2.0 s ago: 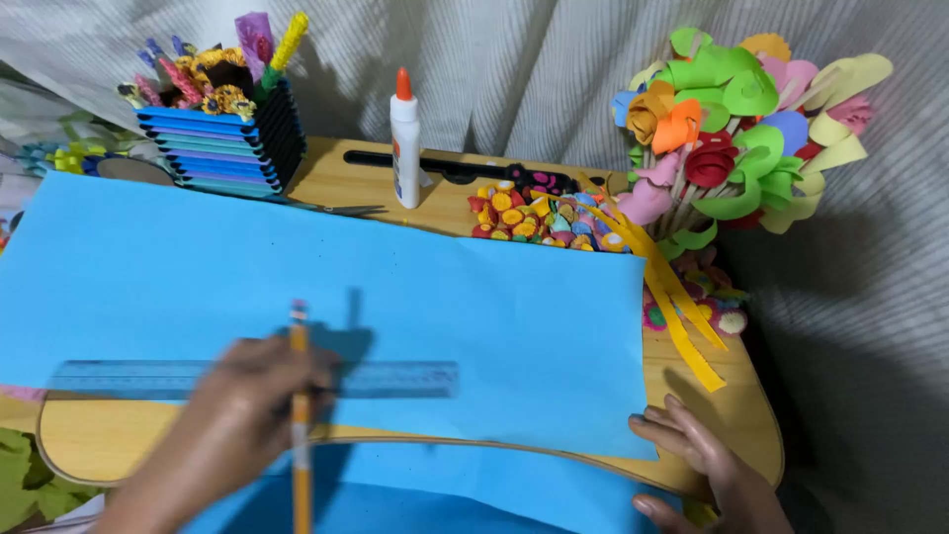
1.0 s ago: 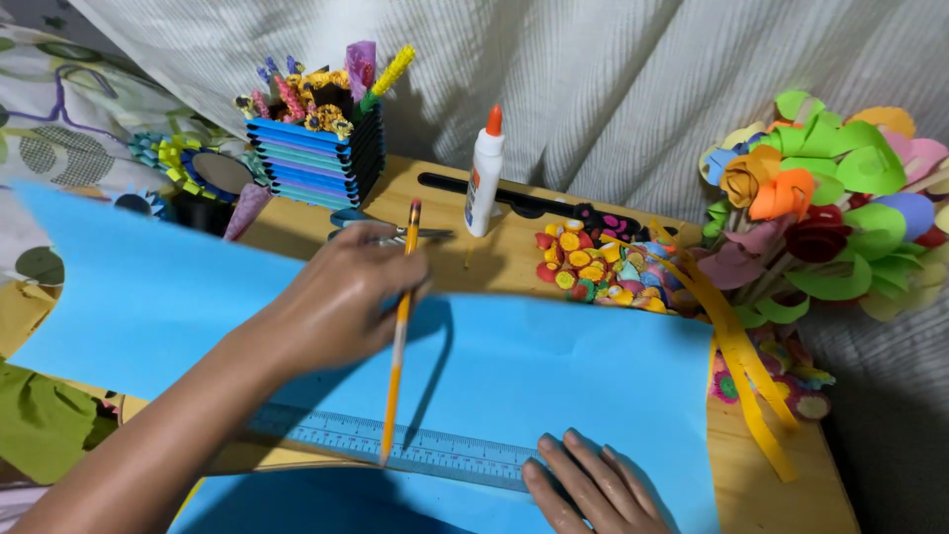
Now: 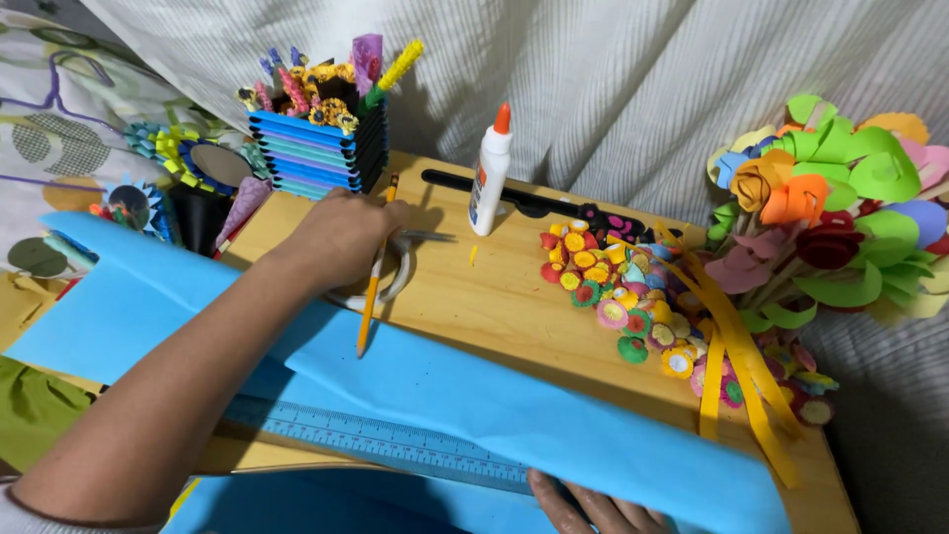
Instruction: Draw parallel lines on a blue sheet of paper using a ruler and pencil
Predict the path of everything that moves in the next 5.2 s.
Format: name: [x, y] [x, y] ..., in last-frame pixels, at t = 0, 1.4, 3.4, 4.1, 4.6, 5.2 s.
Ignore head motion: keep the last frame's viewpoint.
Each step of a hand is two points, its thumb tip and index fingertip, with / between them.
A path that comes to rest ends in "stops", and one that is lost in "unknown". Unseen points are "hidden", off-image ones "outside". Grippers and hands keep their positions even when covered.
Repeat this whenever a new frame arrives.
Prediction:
long blue paper sheet: [385, 389] [379, 333] [379, 333] [369, 330] [367, 316] [366, 309]
clear plastic ruler: [393, 441] [405, 411] [405, 411] [383, 404] [434, 393] [428, 395]
yellow pencil: [377, 270] outside outside [360, 506] [432, 493] [329, 484]
roll of tape: [377, 276] outside [415, 469] stops
small scissors: [411, 234] hidden hidden [376, 465] stops
left hand: [366, 239]/[392, 236] outside [404, 503]/[396, 463] [421, 512]/[388, 455] [493, 509]/[443, 450] [391, 480]/[357, 383]
right hand: [555, 515]/[533, 471] [534, 528]/[514, 442] outside outside/[644, 491] outside/[621, 462] outside/[646, 483]

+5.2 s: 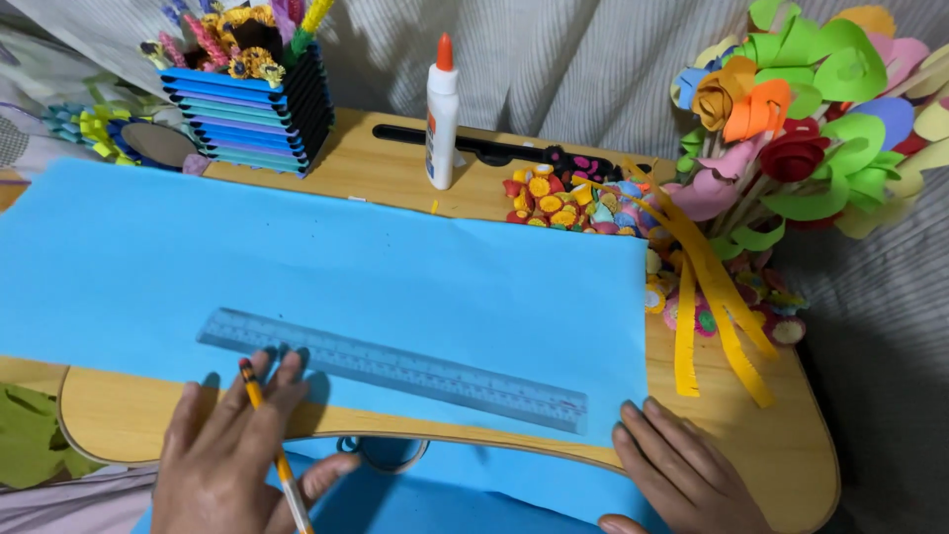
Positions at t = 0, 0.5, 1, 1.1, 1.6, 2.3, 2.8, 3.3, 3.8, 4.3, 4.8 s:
long blue paper sheet: [314, 289] [309, 289] [314, 288] [314, 288] [314, 288] [313, 280] [332, 266] stops
clear plastic ruler: [393, 371] [428, 385] [434, 387] [429, 383] [434, 387] [444, 379] [456, 362] [456, 361] [458, 359] [454, 352] [451, 349]
yellow pencil: [285, 475] [322, 481] [304, 477] [298, 473] [280, 473] [244, 472] [265, 458] [230, 453] [244, 450] [248, 440] [245, 436]
left hand: [352, 463]/[306, 368] [394, 482]/[354, 407] [380, 471]/[332, 399] [373, 464]/[325, 395] [353, 460]/[301, 396] [326, 459]/[253, 396] [332, 439]/[268, 380] [300, 437]/[260, 358] [312, 448]/[262, 345] [314, 443]/[267, 342] [319, 448]/[271, 339]
right hand: [602, 520]/[617, 433] [632, 512]/[639, 438] outside/[500, 440] [484, 530]/[491, 433] [478, 520]/[499, 426] [478, 508]/[508, 411] [489, 481]/[518, 390] [487, 474]/[518, 387] [490, 466]/[518, 388] [482, 463]/[516, 384] [474, 465]/[508, 374]

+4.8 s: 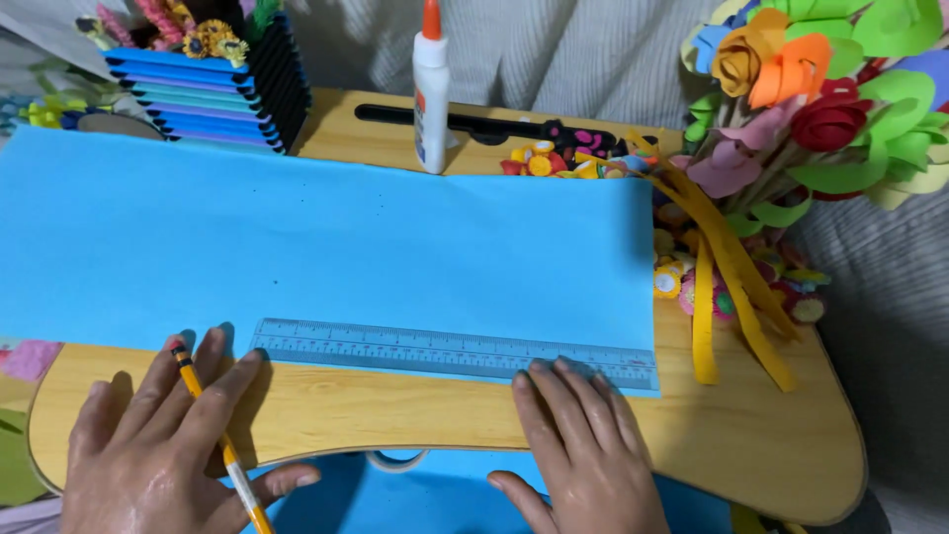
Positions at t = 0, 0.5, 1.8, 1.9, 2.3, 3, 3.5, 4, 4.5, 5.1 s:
yellow pencil: [233, 464] [239, 462] [228, 453] [228, 454] [229, 450] [236, 458] [250, 469] [253, 473] [254, 473] [245, 458]

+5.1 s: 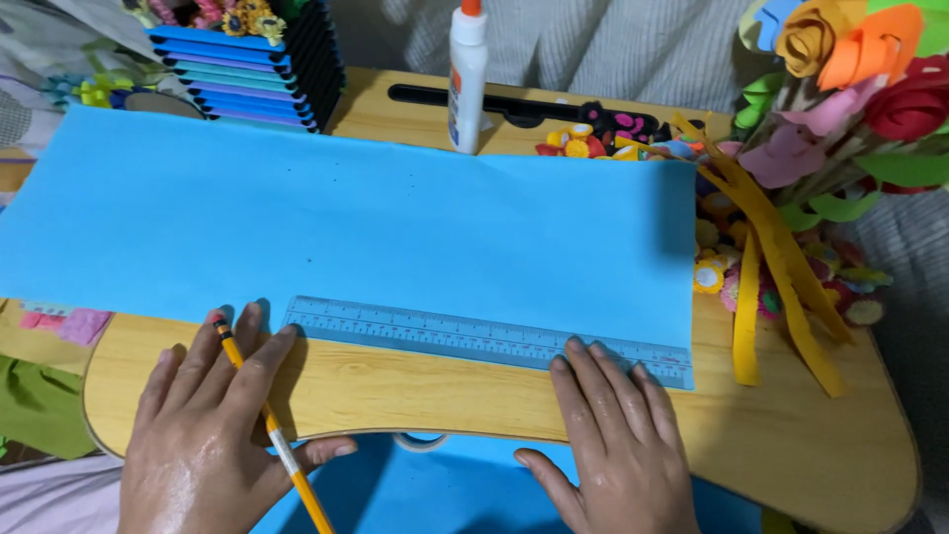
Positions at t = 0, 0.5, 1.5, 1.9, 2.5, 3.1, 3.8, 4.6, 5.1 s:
yellow pencil: [274, 432] [280, 437] [285, 448] [285, 441] [201, 317] [466, 279] [595, 253] [631, 282] [662, 303]
left hand: [348, 449]/[287, 333] [348, 449]/[286, 334] [352, 457]/[287, 335] [347, 456]/[287, 330] [281, 290]/[285, 365] [456, 254]/[511, 269] [671, 279]/[687, 283] [686, 333]/[684, 331] [696, 342]/[692, 334]
right hand: [515, 454]/[554, 359] [518, 451]/[555, 361] [477, 480]/[487, 338] [499, 479]/[476, 341] [559, 395]/[480, 347] [540, 398]/[479, 348] [518, 398]/[487, 344] [524, 388]/[520, 349] [530, 387]/[526, 348]

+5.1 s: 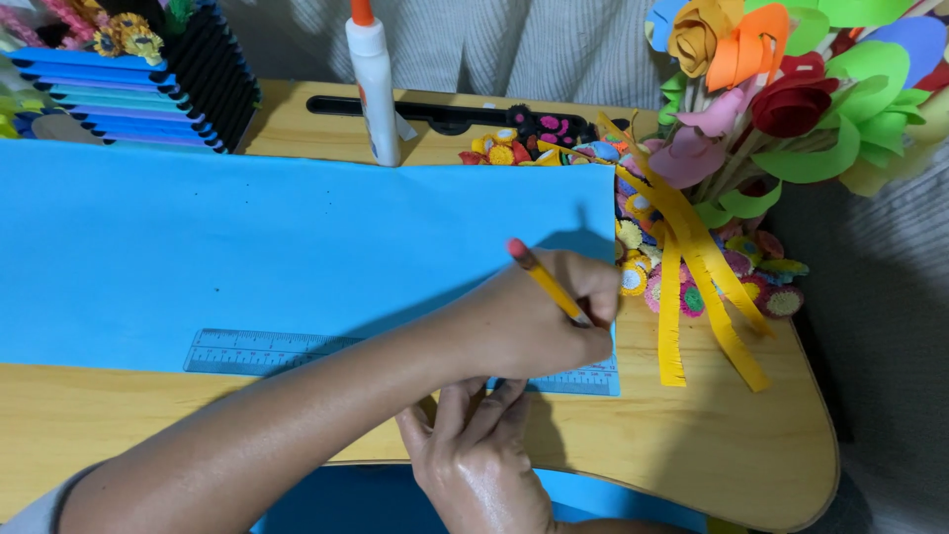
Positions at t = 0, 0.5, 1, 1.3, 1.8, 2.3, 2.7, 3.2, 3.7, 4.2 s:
long blue paper sheet: [262, 264] [262, 264] [262, 264] [262, 264] [262, 264] [262, 264] [262, 264] [262, 264] [253, 260] [234, 289]
clear plastic ruler: [400, 363] [400, 363] [400, 363] [400, 363] [400, 363] [400, 363] [400, 363] [400, 363] [387, 355] [376, 388]
yellow pencil: [564, 301] [558, 305] [488, 296] [429, 282] [334, 262] [174, 264] [48, 260] [2, 256] [57, 416] [28, 476]
left hand: [599, 338]/[590, 330] [573, 345]/[565, 335] [502, 340]/[496, 334] [450, 333]/[438, 324] [375, 322]/[355, 319] [263, 326]/[227, 320] [151, 314]/[140, 319] [130, 311]/[118, 318] [101, 358]/[106, 314] [94, 415]/[87, 350]
right hand: [442, 395]/[435, 355] [444, 400]/[440, 362] [459, 402]/[398, 355] [456, 397]/[390, 353] [455, 399]/[394, 350] [471, 385]/[385, 350] [483, 379]/[386, 349] [472, 381]/[389, 348] [419, 486]/[421, 354] [454, 495]/[465, 364]

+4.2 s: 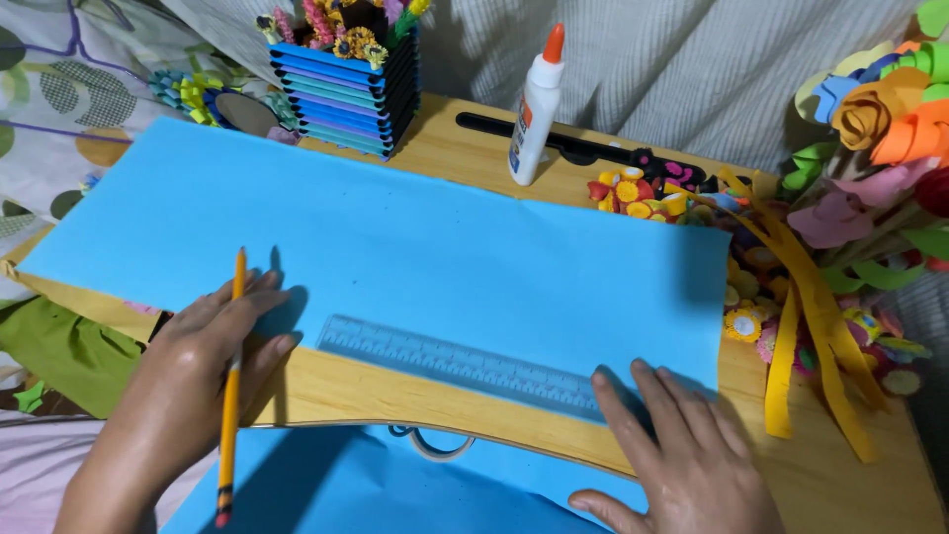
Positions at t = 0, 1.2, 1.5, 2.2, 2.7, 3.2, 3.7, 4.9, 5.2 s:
long blue paper sheet: [389, 267] [385, 292] stops
yellow pencil: [233, 386] [371, 428] [357, 420] [344, 419] [346, 416] [347, 416] [324, 417] [270, 441] [242, 439]
left hand: [286, 347]/[287, 293] [429, 460]/[422, 367] [433, 456]/[414, 366] [420, 435]/[390, 362] [421, 431]/[388, 361] [421, 430]/[389, 360] [400, 434]/[360, 357] [353, 445]/[313, 348] [333, 451]/[316, 354]
right hand: [567, 495]/[599, 375] [513, 518]/[548, 409] [498, 500]/[533, 399] [506, 502]/[542, 399] [506, 499]/[544, 398] [507, 497]/[542, 398] [508, 506]/[542, 400] [516, 509]/[545, 404] [521, 509]/[547, 408]

